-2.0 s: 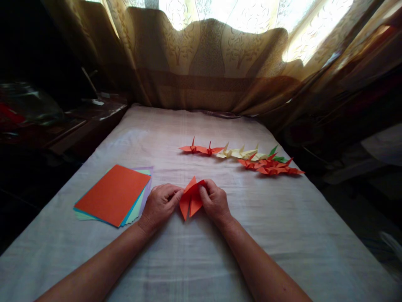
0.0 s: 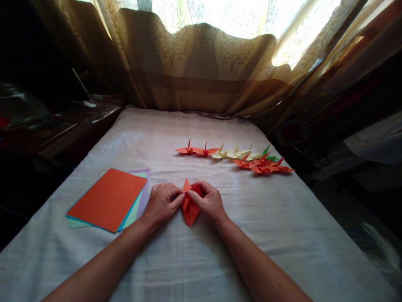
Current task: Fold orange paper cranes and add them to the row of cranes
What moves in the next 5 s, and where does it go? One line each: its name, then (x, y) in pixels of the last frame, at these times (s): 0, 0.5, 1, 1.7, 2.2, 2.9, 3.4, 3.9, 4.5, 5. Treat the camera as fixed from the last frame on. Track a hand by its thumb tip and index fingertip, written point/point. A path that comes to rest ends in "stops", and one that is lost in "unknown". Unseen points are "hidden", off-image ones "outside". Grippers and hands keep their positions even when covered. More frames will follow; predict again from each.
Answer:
partly folded orange paper crane: (191, 202) (190, 203) (192, 199) (190, 198) (189, 197) (186, 200) (187, 193) stops
left hand: (183, 195)/(183, 198) (183, 194)/(183, 199) (182, 193)/(182, 197) (181, 192)/(182, 196) (180, 191)/(181, 196) (180, 191)/(180, 195) (184, 206)/(188, 201) (185, 215)/(194, 205) (189, 229)/(194, 205) (189, 230)/(194, 204)
right hand: (189, 190)/(190, 192) (196, 184)/(195, 192) (208, 196)/(203, 197) (197, 193)/(194, 193) (197, 184)/(194, 190) (191, 194)/(189, 196) (193, 192)/(193, 196) (187, 181)/(187, 180) (190, 173)/(192, 180) (191, 184)/(190, 181)

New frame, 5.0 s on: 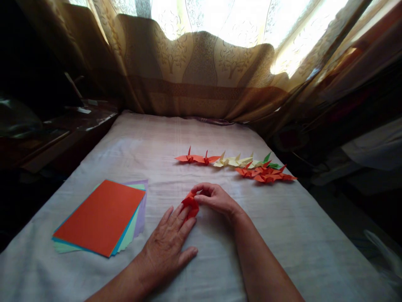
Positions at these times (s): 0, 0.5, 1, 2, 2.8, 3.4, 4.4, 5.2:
partly folded orange paper crane: (190, 205) (191, 203) (191, 202) (191, 200) (190, 204) (193, 212) stops
left hand: (192, 247)/(197, 218) (193, 248)/(197, 218) (193, 248)/(199, 218) (194, 247)/(197, 214) (179, 204)/(181, 194) (185, 207)/(186, 206) (183, 210)/(183, 212) (190, 211)/(195, 200)
right hand: (194, 197)/(192, 193) (195, 189)/(194, 196) (196, 186)/(193, 191) (195, 184)/(194, 187) (199, 184)/(196, 190) (201, 205)/(198, 205) (200, 202)/(196, 205) (199, 203)/(199, 206)

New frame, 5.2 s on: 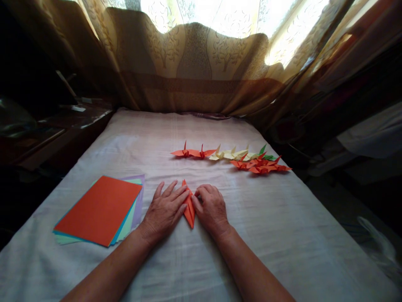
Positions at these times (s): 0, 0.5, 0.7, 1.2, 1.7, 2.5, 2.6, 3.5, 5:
partly folded orange paper crane: (189, 206) (187, 203) (187, 202) (187, 201) (190, 204) (191, 200) (191, 200) (189, 201) (194, 199)
left hand: (185, 203)/(190, 193) (185, 203)/(189, 192) (184, 202)/(189, 192) (183, 190)/(188, 186) (182, 195)/(177, 196) (181, 209)/(186, 198) (185, 216)/(189, 200) (183, 223)/(187, 203) unknown
right hand: (195, 195)/(195, 198) (190, 207)/(187, 204) (190, 216)/(186, 206) (190, 220)/(185, 210) (198, 215)/(196, 209) (185, 228)/(186, 205) (186, 227)/(186, 205) (189, 221)/(189, 199) (211, 191)/(208, 193)

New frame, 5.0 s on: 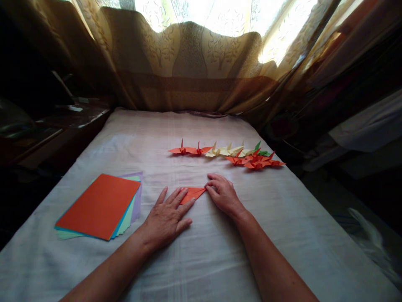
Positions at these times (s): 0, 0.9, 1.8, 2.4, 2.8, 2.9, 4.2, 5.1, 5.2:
right hand: (207, 187)/(204, 189) (203, 190)/(203, 188) (203, 189)/(202, 190) (204, 189)/(203, 189) (195, 197)/(189, 187) (192, 203)/(188, 189) (198, 202)/(198, 186) (191, 207)/(191, 189) (196, 205)/(197, 188)

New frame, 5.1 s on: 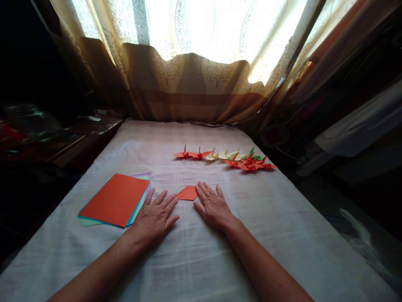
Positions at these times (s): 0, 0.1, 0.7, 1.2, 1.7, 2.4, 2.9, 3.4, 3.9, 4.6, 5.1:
partly folded orange paper crane: (187, 193) (188, 193) (199, 190) (192, 196) (190, 204) stops
left hand: (178, 215)/(179, 201) (178, 215)/(178, 201) (201, 203)/(198, 189) (186, 215)/(186, 198) (187, 211)/(186, 211) (184, 209)/(183, 212) (183, 208)/(182, 212) (186, 207)/(182, 212) (185, 208)/(181, 211) (183, 209)/(181, 210) (189, 206)/(182, 207)
right hand: (194, 202)/(194, 188) (198, 201)/(199, 187) (200, 200)/(201, 187) (201, 201)/(201, 191) (194, 211)/(192, 211) (194, 207)/(195, 210) (195, 206)/(195, 209) (195, 206)/(195, 209) (195, 207)/(195, 209) (201, 206)/(200, 208) (201, 206)/(199, 209)

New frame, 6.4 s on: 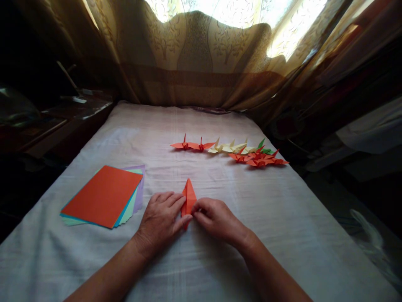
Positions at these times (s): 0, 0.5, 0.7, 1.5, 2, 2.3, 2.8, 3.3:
left hand: (190, 214)/(187, 202) (184, 208)/(188, 201) (187, 213)/(189, 208) (177, 209)/(184, 206) (182, 208)/(184, 207) stops
right hand: (198, 214)/(194, 215) (195, 205)/(188, 198) (191, 204)/(190, 200) (188, 207)/(185, 206) stops

